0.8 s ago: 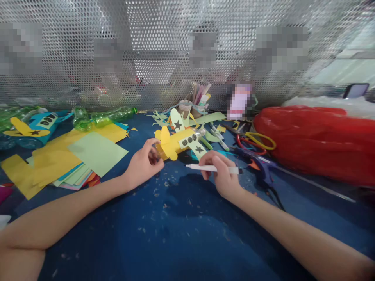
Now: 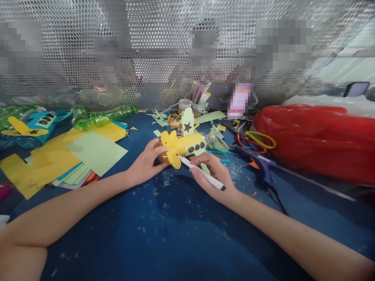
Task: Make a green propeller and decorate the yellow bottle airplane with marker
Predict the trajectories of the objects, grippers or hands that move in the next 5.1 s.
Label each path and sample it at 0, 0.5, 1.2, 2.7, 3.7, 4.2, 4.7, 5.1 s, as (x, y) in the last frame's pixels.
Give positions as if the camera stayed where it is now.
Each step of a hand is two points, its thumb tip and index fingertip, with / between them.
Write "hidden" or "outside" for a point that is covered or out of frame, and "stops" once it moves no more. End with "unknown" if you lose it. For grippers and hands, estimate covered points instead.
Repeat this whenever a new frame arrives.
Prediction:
left hand: (168, 162)/(169, 151) (168, 165)/(172, 158) stops
right hand: (192, 169)/(192, 166) (193, 165)/(195, 168) (188, 169)/(189, 170) (191, 167)/(194, 173) (195, 164)/(199, 170) (193, 166)/(196, 172) (189, 169)/(191, 172) (196, 165)/(198, 168)

